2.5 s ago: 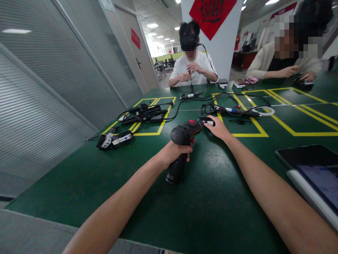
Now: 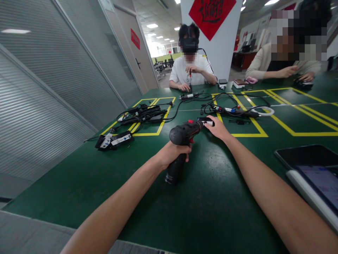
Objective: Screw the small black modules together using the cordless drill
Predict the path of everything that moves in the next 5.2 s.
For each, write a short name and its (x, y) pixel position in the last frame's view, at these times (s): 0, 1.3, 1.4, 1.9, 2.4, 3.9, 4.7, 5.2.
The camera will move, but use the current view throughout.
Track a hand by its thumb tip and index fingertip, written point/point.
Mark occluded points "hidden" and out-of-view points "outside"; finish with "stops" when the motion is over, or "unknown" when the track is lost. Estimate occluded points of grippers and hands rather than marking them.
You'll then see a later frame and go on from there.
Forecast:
left hand: (192, 151)/(195, 142) (187, 154)/(190, 145) (187, 155)/(190, 147) (189, 154)/(193, 147) stops

